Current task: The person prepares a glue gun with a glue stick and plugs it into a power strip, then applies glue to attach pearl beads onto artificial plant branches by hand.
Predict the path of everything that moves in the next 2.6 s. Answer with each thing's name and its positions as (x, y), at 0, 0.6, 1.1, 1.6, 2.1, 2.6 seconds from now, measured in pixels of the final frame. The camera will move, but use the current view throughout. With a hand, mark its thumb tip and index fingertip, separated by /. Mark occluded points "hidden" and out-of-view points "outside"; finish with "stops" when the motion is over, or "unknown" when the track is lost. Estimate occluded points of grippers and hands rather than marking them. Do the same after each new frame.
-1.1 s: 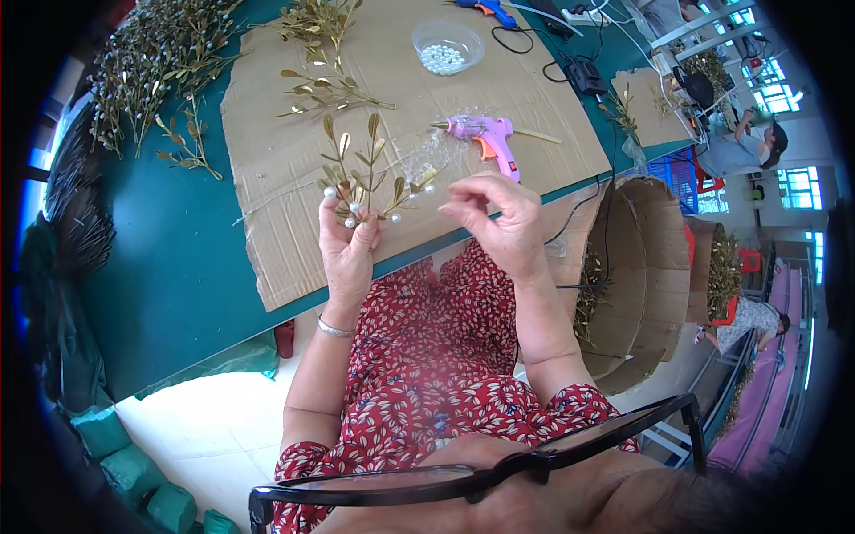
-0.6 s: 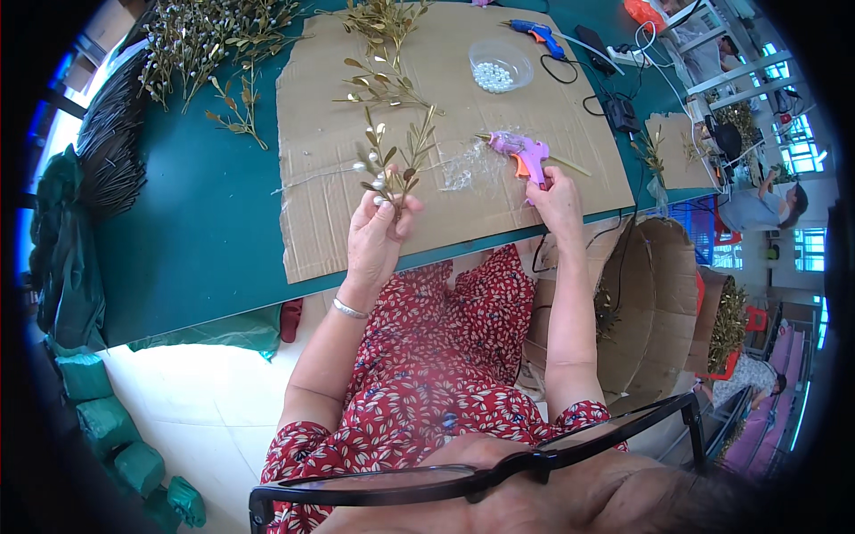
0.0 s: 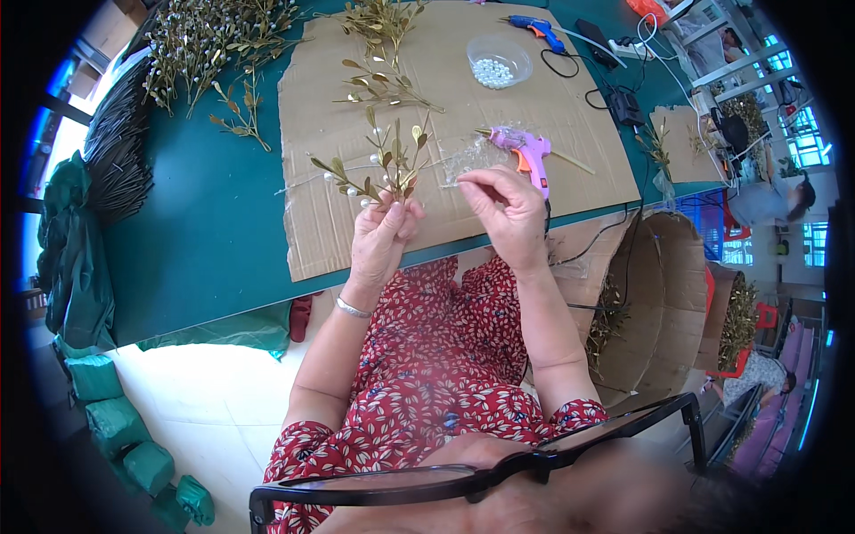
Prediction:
left hand: (398, 202)/(410, 185) (403, 203)/(408, 183) (393, 195)/(401, 184) (392, 190)/(403, 183) (384, 191)/(409, 176) (398, 197)/(421, 183)
right hand: (471, 183)/(471, 177) (421, 186)/(423, 184) (415, 186)/(421, 189) (414, 189)/(421, 189) (539, 176)/(552, 168) (530, 172)/(540, 166)

